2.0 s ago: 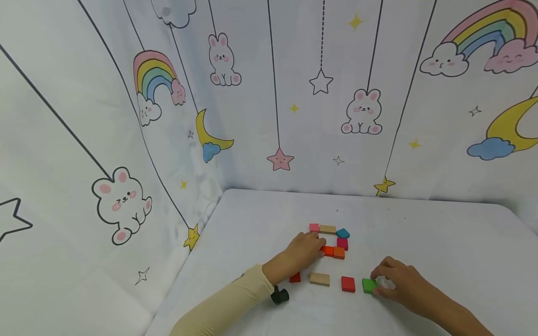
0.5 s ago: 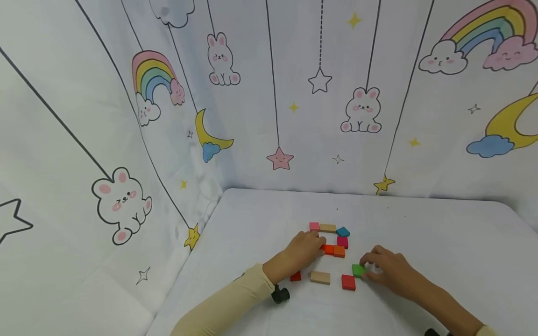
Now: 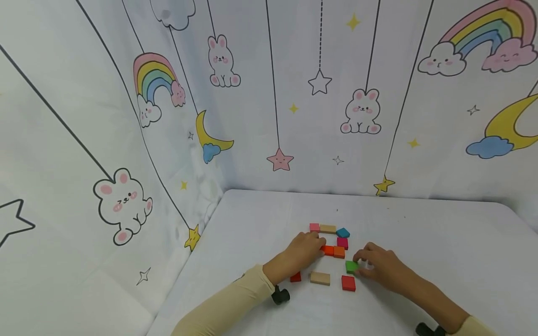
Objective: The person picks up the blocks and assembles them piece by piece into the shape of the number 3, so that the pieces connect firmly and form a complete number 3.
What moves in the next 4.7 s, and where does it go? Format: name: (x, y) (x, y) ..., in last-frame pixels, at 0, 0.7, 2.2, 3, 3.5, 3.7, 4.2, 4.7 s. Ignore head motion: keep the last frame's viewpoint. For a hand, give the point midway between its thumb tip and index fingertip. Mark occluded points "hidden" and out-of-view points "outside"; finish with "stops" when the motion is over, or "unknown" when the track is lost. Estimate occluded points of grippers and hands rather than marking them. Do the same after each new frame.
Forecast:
right hand: (357, 273) (352, 270) (350, 269) (354, 273) (354, 288) stops

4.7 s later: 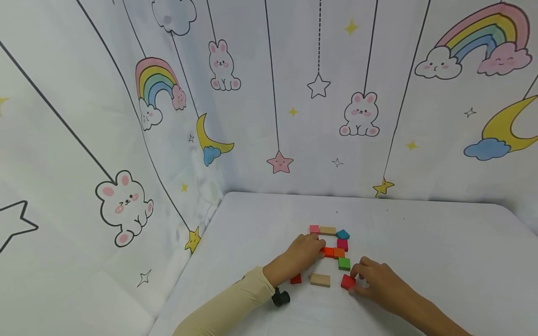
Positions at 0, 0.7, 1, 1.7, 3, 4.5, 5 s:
right hand: (353, 290) (353, 287) (353, 286) (353, 285) (330, 286) (332, 287) (336, 287)

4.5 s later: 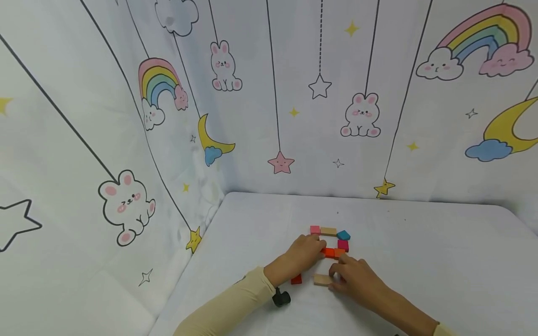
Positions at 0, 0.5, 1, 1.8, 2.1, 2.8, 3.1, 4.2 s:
right hand: (333, 288) (336, 288) (339, 289) (339, 289) (340, 288) (335, 286) (328, 284) (302, 286)

